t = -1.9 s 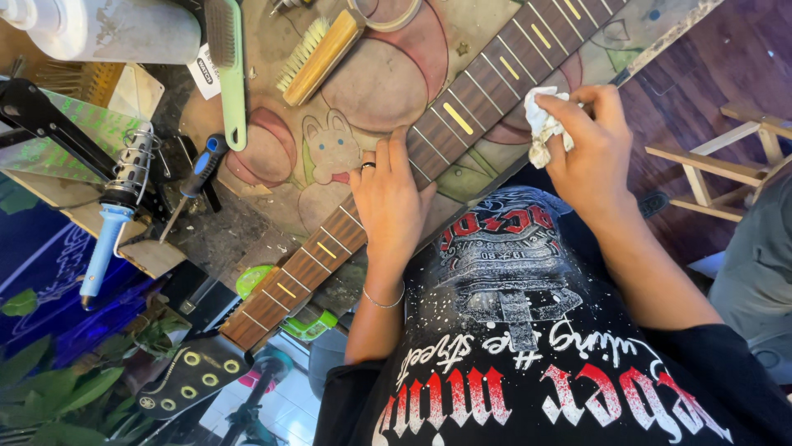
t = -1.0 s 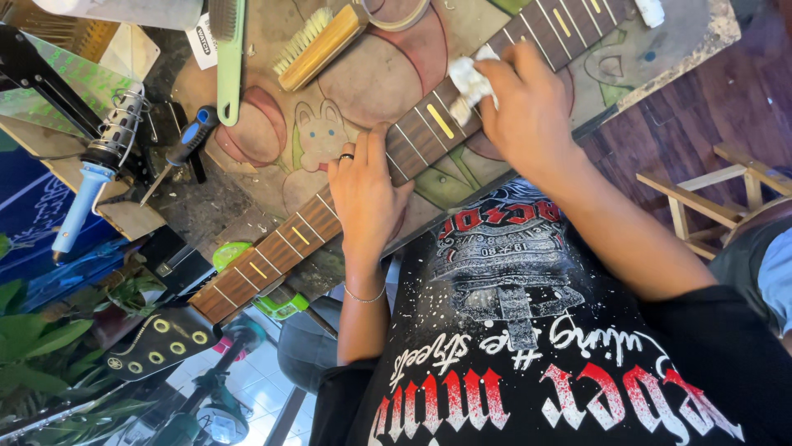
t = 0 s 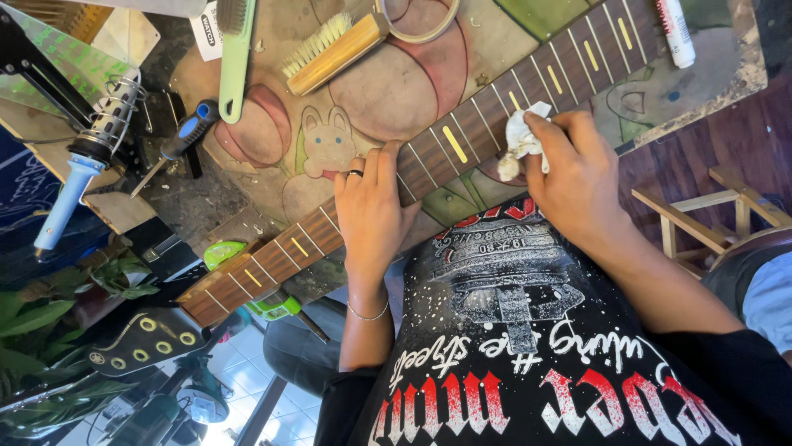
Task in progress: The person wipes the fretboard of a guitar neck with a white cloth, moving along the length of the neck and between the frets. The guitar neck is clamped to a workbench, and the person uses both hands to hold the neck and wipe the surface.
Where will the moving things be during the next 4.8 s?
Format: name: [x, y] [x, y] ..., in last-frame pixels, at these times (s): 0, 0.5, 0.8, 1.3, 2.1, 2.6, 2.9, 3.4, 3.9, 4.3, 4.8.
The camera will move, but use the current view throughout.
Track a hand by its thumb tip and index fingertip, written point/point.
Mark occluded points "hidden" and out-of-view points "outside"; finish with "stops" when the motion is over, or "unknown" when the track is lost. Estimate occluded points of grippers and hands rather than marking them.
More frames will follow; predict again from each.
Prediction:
white wiping cloth: [523, 139] [526, 125] [491, 63] [498, 69] [540, 132] [516, 93] [523, 112] [509, 83] [528, 128] [508, 92] [496, 71]
right hand: [539, 145]/[530, 112] [543, 131]/[540, 102] [514, 84]/[515, 53] [518, 89]/[517, 56] [555, 140]/[551, 116] [544, 103]/[531, 75] [545, 120]/[532, 93] [532, 87]/[520, 73] [546, 125]/[536, 108] [531, 105]/[523, 74] [519, 81]/[516, 59]

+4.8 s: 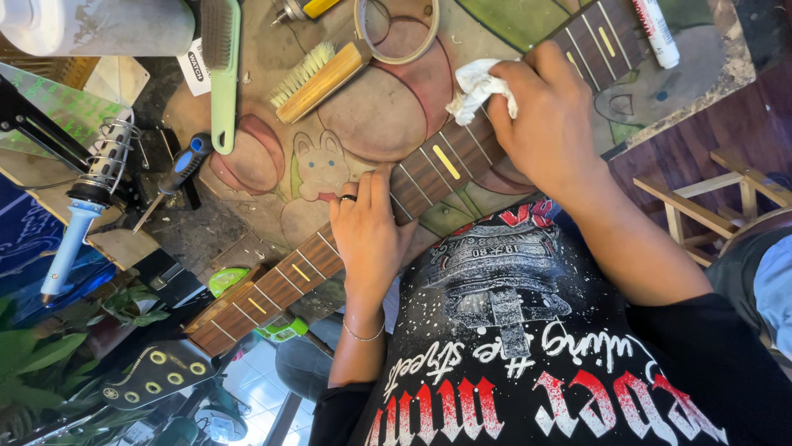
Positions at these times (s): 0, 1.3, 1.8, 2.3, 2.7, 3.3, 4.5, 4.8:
white wiping cloth: [479, 88] [620, 125] [548, 131] [550, 112] [577, 82] [538, 109] [539, 155] [525, 150]
crumpled soiled white cloth scrap: hidden hidden hidden [478, 157] [390, 144] [354, 116] stops
left hand: [404, 222]/[387, 168] [406, 219]/[383, 169] [461, 207]/[409, 152] [479, 185]/[456, 137] [394, 162]/[373, 137] [469, 165]/[432, 104] [533, 211]/[509, 136] [485, 171]/[489, 161]
right hand: [503, 95]/[497, 75] [612, 129]/[630, 92] [535, 141]/[545, 113] [564, 105]/[572, 86] [614, 67]/[619, 21] [555, 118]/[576, 95] [561, 167]/[566, 137] [571, 122]/[574, 99]

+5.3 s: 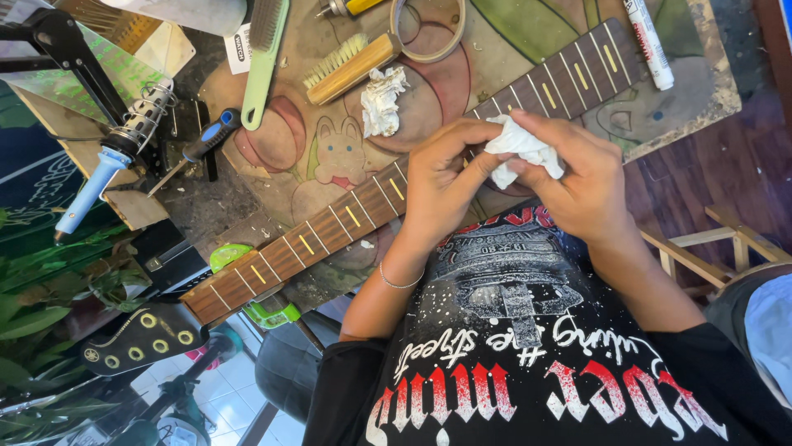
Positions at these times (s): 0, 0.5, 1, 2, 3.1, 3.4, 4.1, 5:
white wiping cloth: [522, 149] [537, 174] [558, 190] [554, 123] [536, 96] [544, 123] [526, 79] [550, 131]
left hand: [509, 151]/[509, 136] [506, 180]/[514, 187] [534, 197]/[527, 173] [463, 184]/[444, 123] [451, 193]/[444, 124] [452, 191]/[444, 124] [450, 190]/[444, 122] [445, 192]/[445, 121]
right hand: [510, 159]/[515, 121] [558, 181]/[537, 166] [552, 204]/[577, 185] [543, 119]/[542, 105] [519, 98]/[528, 89] [542, 119]/[531, 107] [521, 85]/[521, 70] [543, 123]/[543, 116]

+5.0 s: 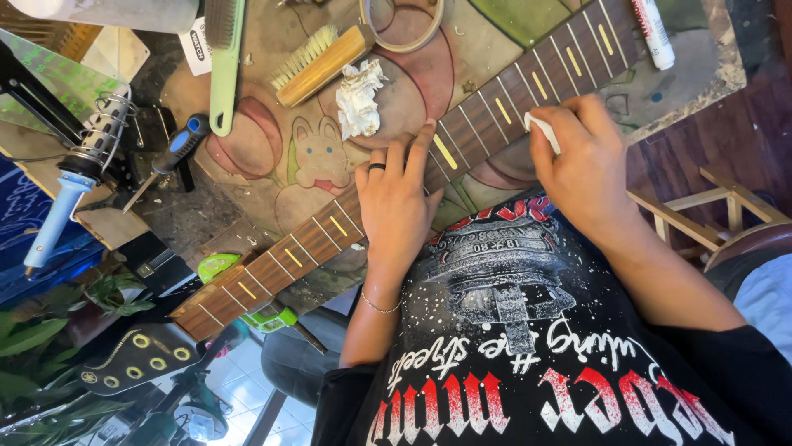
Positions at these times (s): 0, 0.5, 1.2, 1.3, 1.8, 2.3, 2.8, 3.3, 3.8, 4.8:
white wiping cloth: [542, 130] [545, 131] [527, 60] [523, 59] [542, 96] [557, 110] [561, 115] [532, 73] [577, 103] [567, 102]
right hand: [535, 122]/[534, 114] [542, 127]/[536, 112] [520, 61]/[516, 47] [521, 59]/[516, 46] [540, 92]/[533, 78] [551, 106]/[549, 89] [554, 109]/[551, 92] [530, 74]/[525, 63] [585, 111]/[576, 94] [565, 112]/[562, 91]

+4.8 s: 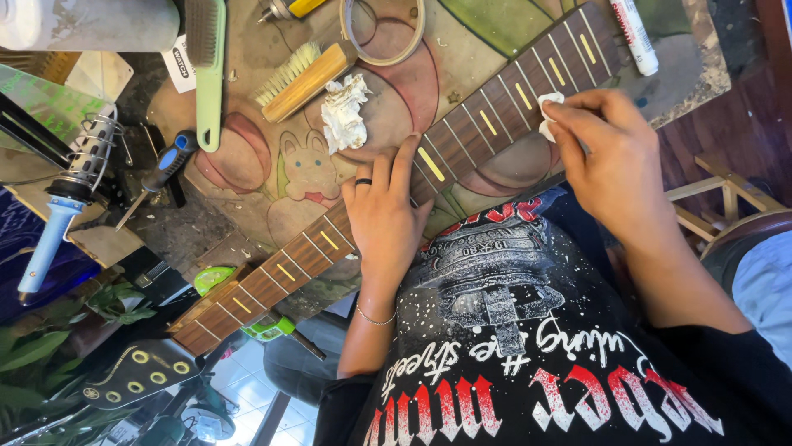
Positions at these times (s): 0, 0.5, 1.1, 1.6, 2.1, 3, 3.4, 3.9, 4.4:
white wiping cloth: [551, 113] [521, 62] [508, 49] [559, 122] [549, 95] [529, 59] [579, 136] [571, 108] [547, 62]
right hand: [550, 123]/[546, 102] [528, 75]/[519, 66] [517, 62]/[508, 50] [568, 121]/[564, 110] [546, 100]/[556, 88] [523, 65]/[537, 58] [580, 133]/[588, 127] [557, 121]/[578, 94] [544, 60]/[552, 46]

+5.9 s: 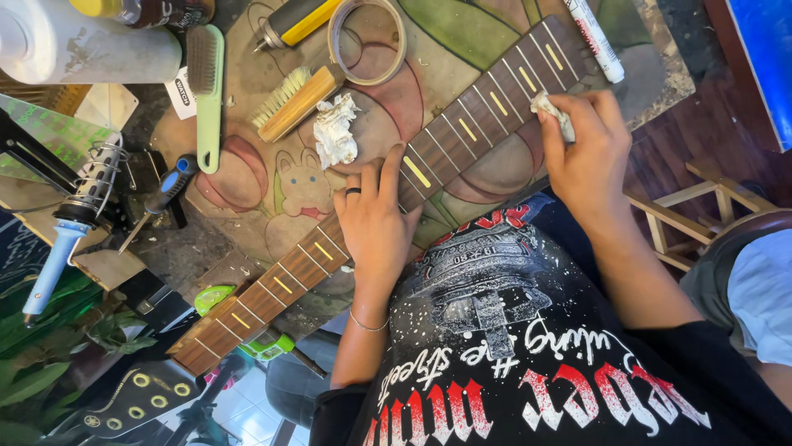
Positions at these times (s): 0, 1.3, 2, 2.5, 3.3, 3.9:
white wiping cloth: [553, 114] [532, 48] [574, 107] [564, 85] [556, 76] [538, 18]
right hand: [545, 107]/[549, 96] [528, 47]/[531, 35] [568, 106]/[571, 94] [564, 91]/[569, 71] [556, 85]/[560, 84] [540, 35]/[543, 28]

